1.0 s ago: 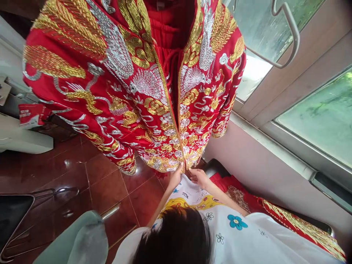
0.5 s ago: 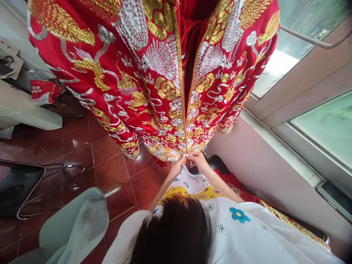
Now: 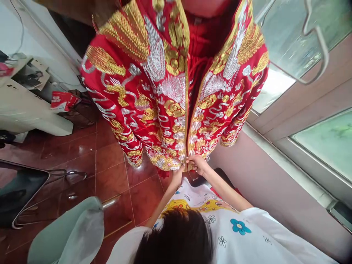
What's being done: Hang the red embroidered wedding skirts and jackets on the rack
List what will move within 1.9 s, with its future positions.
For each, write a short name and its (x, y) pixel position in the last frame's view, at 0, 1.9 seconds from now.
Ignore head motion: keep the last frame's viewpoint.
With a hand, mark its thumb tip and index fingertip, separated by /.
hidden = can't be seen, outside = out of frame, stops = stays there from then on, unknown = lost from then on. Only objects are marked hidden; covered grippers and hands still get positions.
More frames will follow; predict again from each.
right hand: (187, 157)/(190, 160) (258, 10)/(246, 40)

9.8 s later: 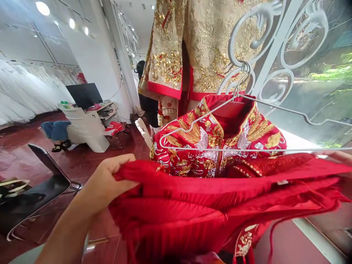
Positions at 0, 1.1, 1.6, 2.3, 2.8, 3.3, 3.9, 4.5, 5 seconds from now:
red pleated embroidered skirt: (220, 209) (224, 190) (231, 198) (244, 212) (229, 201) (224, 195) (226, 202) (198, 187) (202, 190)
white wire hanger: (242, 125) (242, 125) (242, 125) (242, 125) (231, 125) (225, 124) (220, 124) (218, 125) (223, 123)
left hand: (147, 186)/(140, 183) (164, 145)/(160, 143) unknown
right hand: (313, 175)/(302, 161) (301, 132)/(296, 131) unknown

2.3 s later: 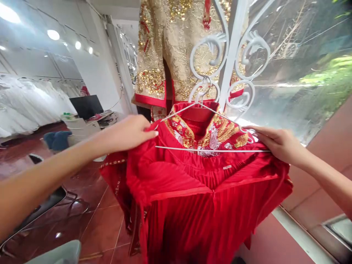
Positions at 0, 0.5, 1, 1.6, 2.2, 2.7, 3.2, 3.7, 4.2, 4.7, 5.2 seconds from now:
red pleated embroidered skirt: (203, 202) (198, 195) (198, 192) (195, 196) (177, 186) (181, 189) (179, 193) (184, 188) (184, 193) (182, 187) (183, 187)
white wire hanger: (203, 128) (202, 128) (197, 128) (195, 128) (195, 129) (199, 127) (197, 127) stops
left hand: (157, 133)/(142, 141) (250, 127)/(244, 128) (246, 127)/(243, 129) (236, 126)/(235, 131) (232, 133)/(234, 132) (238, 134)/(240, 133) (230, 142)/(235, 133) (237, 139)/(241, 130) (231, 142)/(239, 128) (229, 146)/(236, 133) (232, 150)/(234, 138)
right hand: (254, 135)/(243, 130) (284, 129)/(262, 133) (282, 123)/(285, 120) (244, 156)/(225, 135) (254, 128)/(254, 142) (264, 95)/(270, 115) (241, 128)/(252, 142) (251, 118)/(250, 128) (246, 129)/(239, 131) (262, 138)/(255, 135) (256, 180)/(287, 196)

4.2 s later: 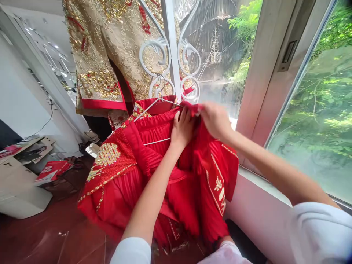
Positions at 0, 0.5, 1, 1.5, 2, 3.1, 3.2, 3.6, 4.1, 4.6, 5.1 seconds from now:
red pleated embroidered skirt: (168, 180) (165, 177) (166, 176) (174, 179) (179, 178) (181, 175) (181, 175) (179, 175) (173, 176) (177, 181) (176, 183)
left hand: (193, 125)/(196, 113) (193, 129)/(195, 118) (196, 131)/(195, 121) (145, 163)/(129, 161) (88, 90)/(88, 112) (135, 139)/(128, 147) (126, 150)/(121, 156) (135, 196)/(123, 189) (170, 183)/(155, 172) (150, 189)/(146, 183) (138, 196)/(133, 190)
right hand: (198, 110)/(195, 114) (212, 116)/(208, 116) (215, 145)/(233, 148) (151, 114)/(146, 114) (139, 112)/(143, 113) (141, 113)/(143, 114) (142, 112)/(143, 114) (139, 185)/(138, 156) (170, 153)/(155, 139) (199, 152)/(201, 138) (206, 161)/(208, 156)

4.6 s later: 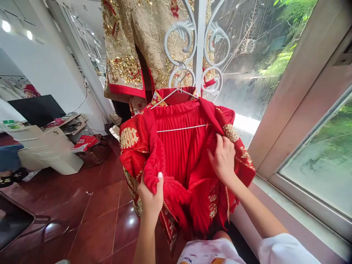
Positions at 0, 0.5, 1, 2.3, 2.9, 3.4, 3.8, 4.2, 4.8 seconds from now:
red pleated embroidered skirt: (184, 172) (183, 174) (178, 155) (178, 157) (176, 157) (176, 156) (177, 156) (177, 158) (178, 159)
left hand: (158, 174)/(155, 168) (147, 178)/(144, 171) (173, 187)/(166, 185) (181, 185)/(185, 183) (183, 186)/(188, 184) (179, 185)/(184, 179) (179, 185)/(184, 179) (180, 186)/(182, 178) (172, 191)/(175, 193)
right hand: (211, 149)/(215, 135) (216, 159)/(219, 155) (185, 160)/(191, 161) (177, 192)/(180, 191) (184, 186)/(178, 179) (187, 187)/(180, 185) (187, 189)/(183, 186) (191, 184)/(186, 174) (190, 183)/(182, 182)

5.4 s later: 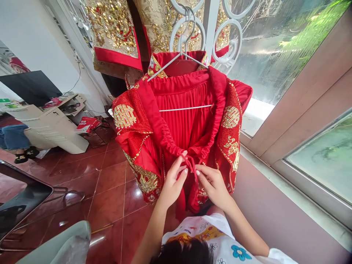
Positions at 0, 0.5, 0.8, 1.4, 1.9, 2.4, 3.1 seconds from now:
red pleated embroidered skirt: (180, 143) (180, 142) (181, 144) (183, 145) (179, 148) (182, 151) (187, 152)
left hand: (187, 169)/(188, 154) (172, 179)/(171, 189) (163, 174)/(159, 180) unknown
right hand: (196, 172)/(188, 170) (196, 171)/(186, 172) (209, 162)/(195, 158) (304, 65)/(286, 67) (247, 84)/(239, 89) (203, 104)/(199, 105) (214, 92)/(207, 96)

